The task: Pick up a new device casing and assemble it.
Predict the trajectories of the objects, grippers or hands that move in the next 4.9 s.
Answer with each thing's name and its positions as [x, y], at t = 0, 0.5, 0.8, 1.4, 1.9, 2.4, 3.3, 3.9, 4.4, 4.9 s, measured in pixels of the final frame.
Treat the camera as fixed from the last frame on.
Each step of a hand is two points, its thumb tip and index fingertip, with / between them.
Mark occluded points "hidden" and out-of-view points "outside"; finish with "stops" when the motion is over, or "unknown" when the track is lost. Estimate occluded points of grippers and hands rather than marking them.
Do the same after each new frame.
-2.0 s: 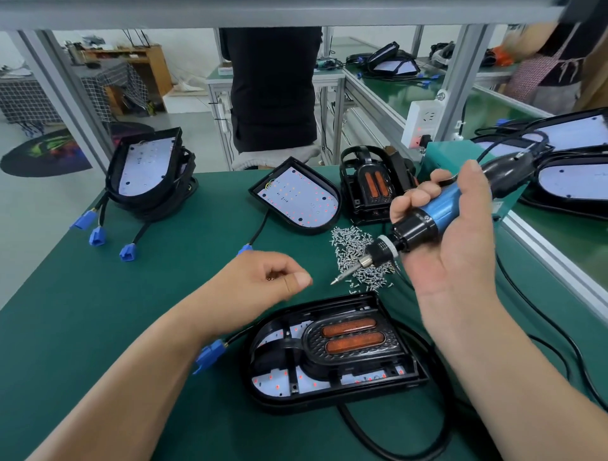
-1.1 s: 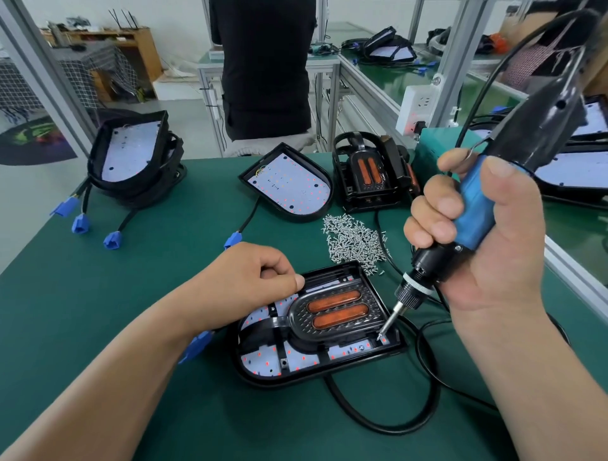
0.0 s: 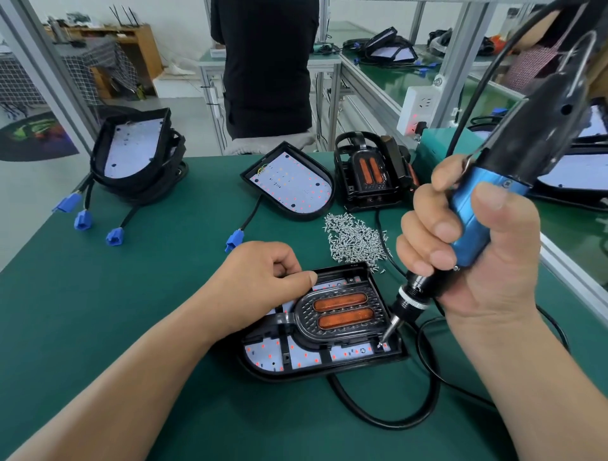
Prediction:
blue and black electric screwdriver: [483, 207] [489, 213] [503, 201] [454, 187] [408, 185] [415, 178] [406, 180] [399, 180] [406, 188] [377, 194]
left hand: [313, 275]/[293, 283] [314, 275]/[296, 283] [310, 273]/[293, 286] [264, 241]/[281, 231] [270, 219]/[277, 231] [286, 249]/[299, 240] [293, 253]/[301, 244] [292, 255]/[298, 248] [283, 233]/[300, 241] [303, 276]/[285, 297]
right hand: [466, 189]/[429, 187] [457, 210]/[427, 206] [501, 168]/[453, 157] [455, 147]/[450, 154] [410, 147]/[406, 153] [420, 137]/[414, 147] [406, 137]/[402, 148] [412, 132]/[394, 149] [425, 142]/[405, 164] [362, 150]/[353, 158]

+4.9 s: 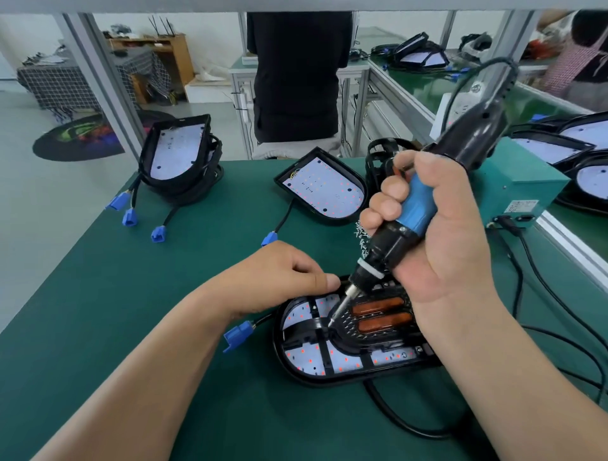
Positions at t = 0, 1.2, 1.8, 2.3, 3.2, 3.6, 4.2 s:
blue and black electric screwdriver: [421, 202] [397, 210] [388, 214] [396, 213] [510, 196] [473, 254] [461, 263]
left hand: [340, 280]/[320, 299] [338, 279]/[320, 299] [332, 288]/[297, 291] [340, 284]/[311, 296] [338, 297]/[298, 299] [335, 297]/[311, 304] [335, 289]/[289, 289]
right hand: [408, 158]/[398, 166] [364, 198]/[347, 186] [349, 227]/[341, 220] [368, 209]/[321, 187] [534, 138]/[482, 173] [437, 225]/[458, 245] [436, 270]/[463, 241]

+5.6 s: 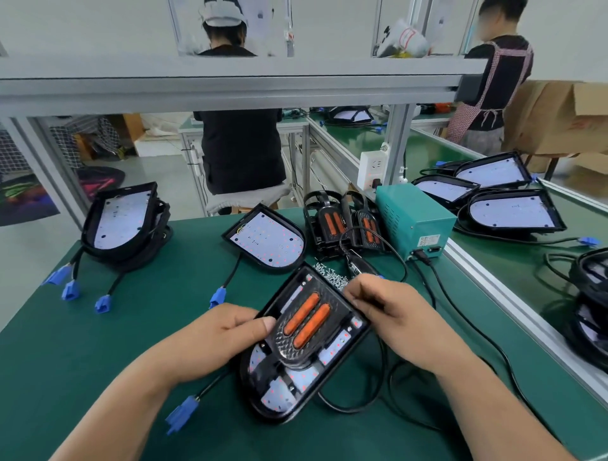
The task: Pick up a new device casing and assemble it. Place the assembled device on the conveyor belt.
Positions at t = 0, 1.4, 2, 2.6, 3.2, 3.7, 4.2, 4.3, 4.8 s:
black lamp assembly with orange strips: [299, 340] [431, 216] outside outside outside outside hidden hidden hidden
left hand: [277, 321]/[255, 344] [278, 304]/[294, 310] [273, 311]/[285, 300] [271, 311]/[285, 301] [271, 311]/[283, 301] [276, 310]/[289, 302] [277, 310]/[292, 302] [276, 308]/[291, 302] [258, 291]/[274, 289]
right hand: [350, 303]/[353, 312] [447, 255]/[436, 247] outside outside outside outside unknown

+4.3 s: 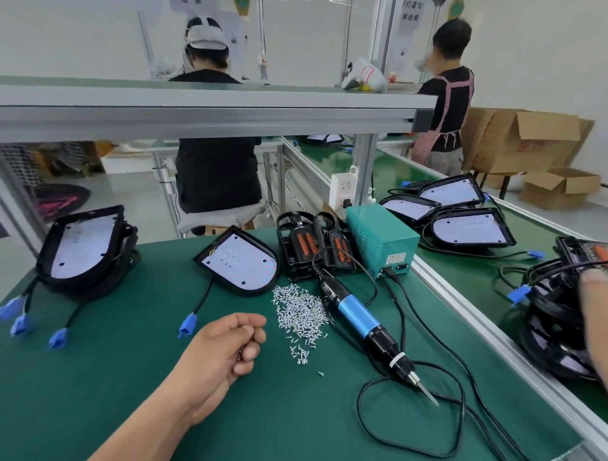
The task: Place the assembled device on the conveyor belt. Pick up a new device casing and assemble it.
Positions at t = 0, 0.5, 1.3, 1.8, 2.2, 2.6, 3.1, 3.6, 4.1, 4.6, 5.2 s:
black casing with white LED board: [239, 261] [231, 260] [224, 253] [237, 272] [212, 320] [230, 394] [237, 403] [255, 403] [257, 397] [271, 401] [266, 401]
black cover frame with orange strips: [301, 241] [301, 241] [301, 241] [301, 241] [301, 241] [301, 241] [295, 234] [284, 238] [291, 222] [304, 210] [277, 359]
left hand: [249, 334]/[264, 326] [230, 317]/[246, 314] [212, 312]/[217, 300] [236, 321]/[227, 292] [163, 304]/[137, 316] [190, 361]/[158, 363] [219, 350]/[164, 363] [231, 354]/[176, 362] [229, 353]/[177, 365] [241, 358]/[197, 375] [228, 355]/[194, 365]
right hand: [583, 279]/[574, 262] [243, 286]/[253, 256] [218, 251]/[221, 241] [244, 266]/[252, 273] [267, 256]/[248, 275] [255, 278]/[254, 292] [268, 258]/[294, 234] [284, 257]/[289, 258] [297, 236]/[302, 241] [314, 229]/[317, 234] [318, 381]/[322, 380]

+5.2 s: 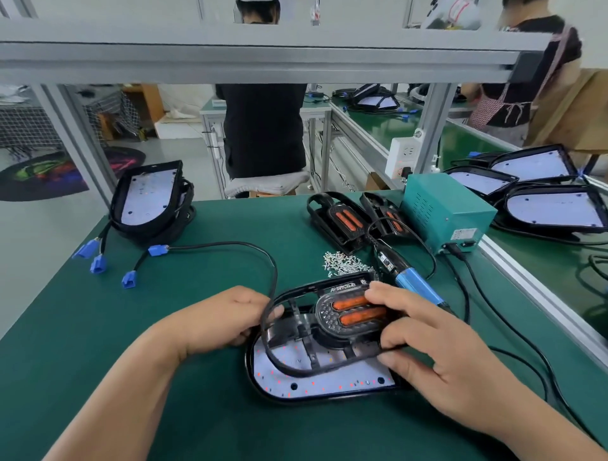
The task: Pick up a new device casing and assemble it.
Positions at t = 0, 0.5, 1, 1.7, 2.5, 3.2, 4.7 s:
blue and black electric screwdriver: [418, 287] [418, 287] [418, 287] [421, 289] [464, 232] [413, 231] [413, 229]
black casing with white LED board: [318, 361] [318, 357] [318, 357] [329, 371] [331, 380] stops
black cover frame with orange strips: [334, 321] [337, 343] [328, 352] [342, 371] stops
left hand: [283, 312]/[253, 317] [281, 310]/[252, 319] [281, 311]/[257, 317] [299, 344]/[251, 338] [276, 298]/[295, 285] [288, 276]/[300, 274] [311, 294]/[320, 287]
right hand: [380, 349]/[384, 349] [379, 362]/[387, 364] [368, 381]/[375, 385] [412, 302]/[429, 276] [448, 234]/[426, 227] [399, 207]/[400, 213] [407, 196]/[409, 201]

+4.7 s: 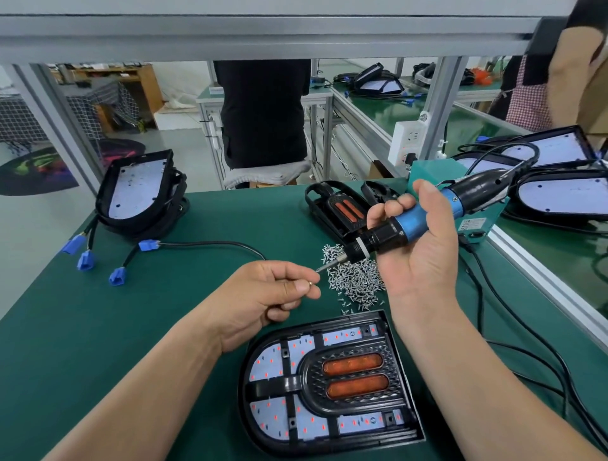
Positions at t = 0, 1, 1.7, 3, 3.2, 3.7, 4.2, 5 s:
blue and black electric screwdriver: [418, 221] [407, 217] [416, 221] [420, 219] [418, 229] [441, 223] [455, 217] [435, 217]
black casing with white LED board: [329, 385] [329, 385] [329, 385] [329, 385] [329, 385] [329, 385] [324, 372] [323, 373]
left hand: [307, 292]/[317, 284] [307, 288]/[312, 278] [314, 282]/[313, 273] [311, 284]/[313, 275] [313, 284]/[316, 274] [317, 299]/[313, 314] [318, 315]/[270, 327] [317, 313]/[280, 331]
right hand: [411, 184]/[414, 190] [404, 180]/[397, 188] [421, 185]/[412, 193] [412, 185]/[411, 189] [421, 193]/[411, 202] [450, 185]/[437, 196] [442, 183]/[434, 180] [408, 197]/[401, 187]

